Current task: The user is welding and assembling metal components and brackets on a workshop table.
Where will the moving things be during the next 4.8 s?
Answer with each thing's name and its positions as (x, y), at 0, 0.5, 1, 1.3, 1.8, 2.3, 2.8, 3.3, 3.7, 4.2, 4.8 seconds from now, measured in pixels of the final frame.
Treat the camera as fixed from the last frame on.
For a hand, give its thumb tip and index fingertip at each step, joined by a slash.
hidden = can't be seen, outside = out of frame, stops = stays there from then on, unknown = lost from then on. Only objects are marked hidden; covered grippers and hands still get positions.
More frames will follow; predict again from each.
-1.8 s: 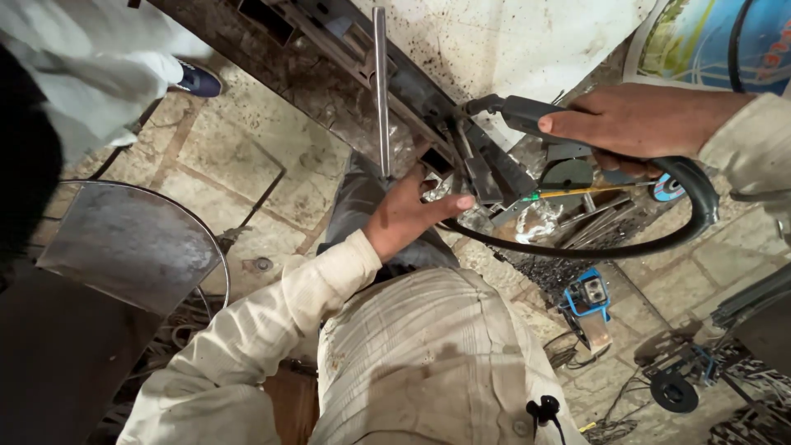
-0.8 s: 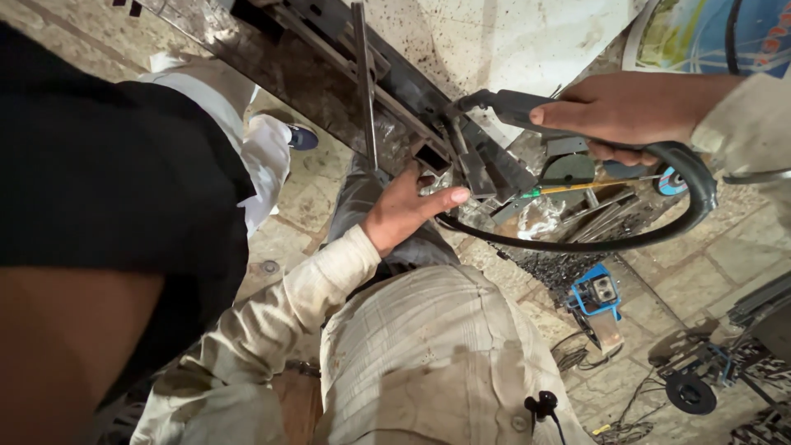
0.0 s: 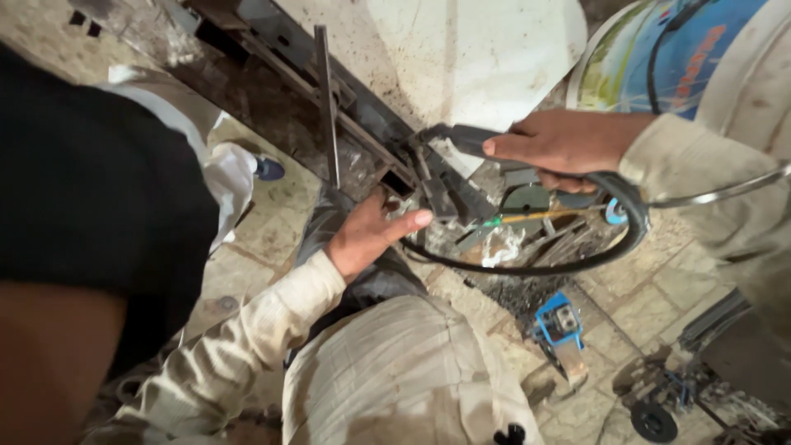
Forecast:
black MIG welding torch: (475, 140) (485, 140) (481, 140) (482, 140) (477, 143) (480, 135) (489, 137) (473, 142) (468, 142) (502, 135) (455, 279)
left hand: (424, 218)/(409, 195) (434, 215)/(416, 188) (432, 218)/(417, 191) (431, 218)/(406, 202) (428, 215)/(419, 192) (434, 217)/(430, 189) (448, 215)/(448, 189) (433, 214)/(419, 201) (433, 217)/(420, 188) (433, 218)/(420, 185) (400, 235)/(366, 176)
right hand: (486, 148)/(526, 179) (494, 149)/(540, 179) (490, 146)/(530, 175) (492, 145)/(530, 175) (493, 148)/(540, 179) (490, 142)/(555, 177) (488, 152)/(555, 188) (481, 150)/(548, 179) (483, 150)/(540, 175) (510, 147)/(532, 171) (438, 294)/(426, 287)

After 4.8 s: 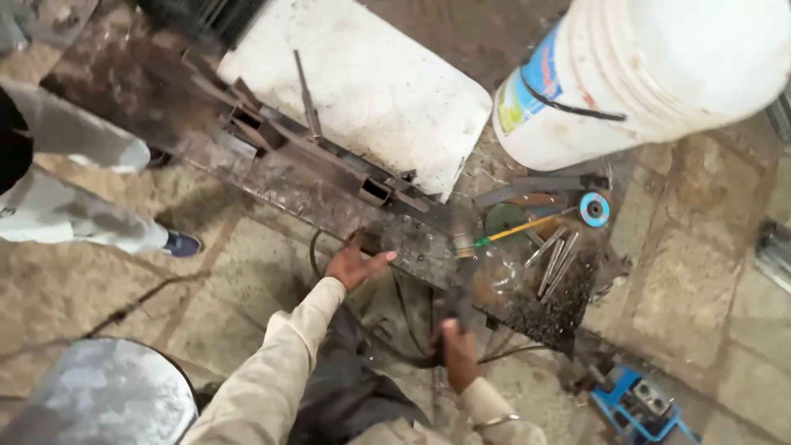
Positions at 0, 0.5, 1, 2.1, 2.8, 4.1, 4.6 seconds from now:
black MIG welding torch: (460, 303) (400, 279) (394, 269) (396, 267) (398, 263) (599, 325) (488, 59)
left hand: (392, 256)/(358, 226) (393, 258)/(365, 226) (390, 250)/(368, 230) (394, 254)/(370, 241) (395, 251)/(367, 234) (323, 245)/(321, 226) (239, 197)/(248, 194)
right hand: (448, 319)/(437, 322) (397, 290)/(405, 287) (389, 278)/(383, 283) (392, 277)/(388, 282) (394, 277)/(388, 282) (639, 346)/(567, 288) (510, 37)/(485, 58)

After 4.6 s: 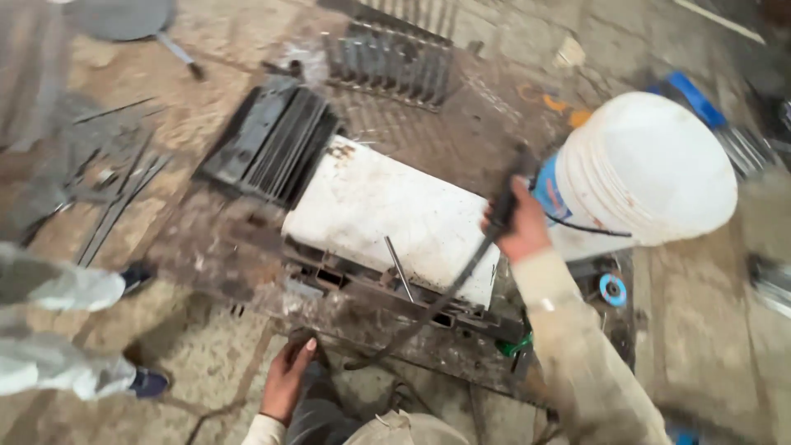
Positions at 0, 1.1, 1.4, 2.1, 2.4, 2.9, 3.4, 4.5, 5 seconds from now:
black MIG welding torch: (504, 204) (414, 212) stops
short steel rod: hidden (578, 360) (579, 357) (423, 380) (316, 238) (306, 248) (304, 252) (305, 259) (307, 260)
small steel channel bracket: (302, 288) hidden hidden hidden hidden hidden hidden (268, 292) (284, 289)
right hand: (516, 185)/(499, 200) (563, 373)/(569, 377) (560, 364)/(581, 378) (454, 392)/(463, 380) (320, 252)/(333, 258) (298, 246)/(311, 247) (265, 292)/(280, 282) (260, 307)/(289, 299) (272, 308)/(300, 302)

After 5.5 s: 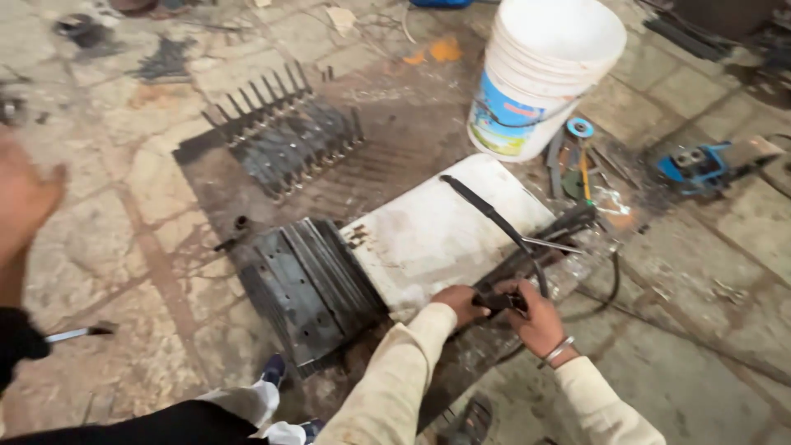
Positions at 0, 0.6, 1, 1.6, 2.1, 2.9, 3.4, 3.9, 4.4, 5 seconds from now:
black MIG welding torch: (472, 199) (472, 199) (472, 199) (472, 199) (472, 199) (472, 199) (472, 199) (472, 199) (470, 207) (719, 234)
small steel channel bracket: (493, 300) (486, 303) (480, 303) hidden hidden hidden (472, 303) (467, 306) (470, 308) (463, 311)
left hand: (487, 314)/(476, 305) (482, 320)/(474, 306) (485, 325)/(478, 308) (478, 321)/(470, 312) (479, 320)/(470, 310) (471, 314)/(462, 308) (480, 322)/(472, 304) (474, 322)/(470, 304) (478, 324)/(469, 302) (470, 329)/(464, 309)
right hand: (508, 311)/(504, 288) (496, 309)/(490, 288) (470, 267)/(481, 254) (458, 270)/(471, 269) (456, 269)/(469, 270) (453, 265)/(466, 267) (545, 341)/(551, 326) (600, 225)/(593, 217) (479, 219)/(479, 206) (693, 277)/(680, 261)

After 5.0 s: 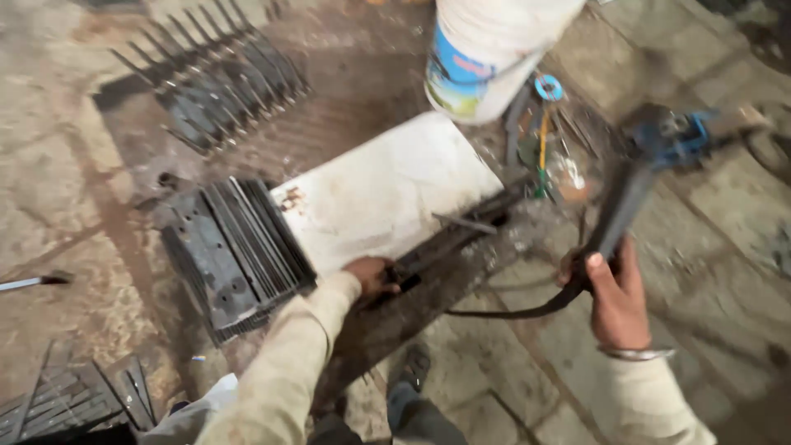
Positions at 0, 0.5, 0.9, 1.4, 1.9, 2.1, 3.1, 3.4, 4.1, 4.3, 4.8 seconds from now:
black MIG welding torch: (622, 210) (473, 415) (401, 429) (384, 397) (375, 371) (374, 362) (372, 351) (375, 349) (382, 359) (378, 355) outside
small steel channel bracket: (393, 274) (406, 272) (404, 276) (404, 276) stops
right hand: (588, 254)/(585, 236) (459, 412)/(452, 416) (392, 430)/(391, 430) (380, 403)/(377, 405) (374, 376)/(366, 383) (374, 369)/(365, 379) (371, 355)/(360, 369) (373, 354)/(362, 366) (384, 361)/(369, 385) (379, 358)/(372, 363) outside

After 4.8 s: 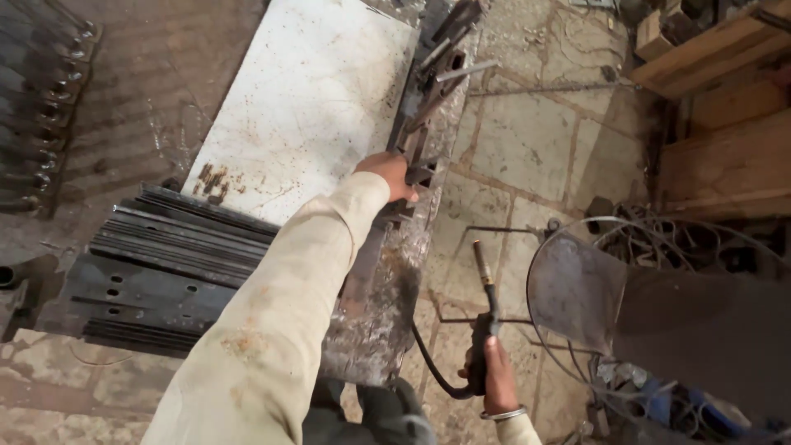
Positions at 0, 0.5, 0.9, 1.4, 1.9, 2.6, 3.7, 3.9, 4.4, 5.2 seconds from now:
black MIG welding torch: (483, 336) (526, 409) (408, 384) (311, 259) (325, 213) (334, 204) (326, 216) (323, 218) (330, 213) (333, 221)
left hand: (414, 201)/(401, 176) (347, 257)/(348, 253) (420, 410)/(389, 416) (317, 242)/(289, 281) (321, 211)/(312, 247) (325, 204)/(311, 243) (324, 215)/(308, 251) (321, 220)/(307, 253) (325, 209)/(324, 242) (333, 223)/(326, 254)
right hand: (492, 337)/(472, 336) (549, 433)/(508, 384) (427, 418)/(422, 377) (291, 303)/(329, 283) (305, 232)/(325, 232) (307, 228)/(329, 230) (311, 234)/(328, 239) (304, 237)/(326, 240) (312, 234)/(331, 235) (320, 242)/(337, 238)

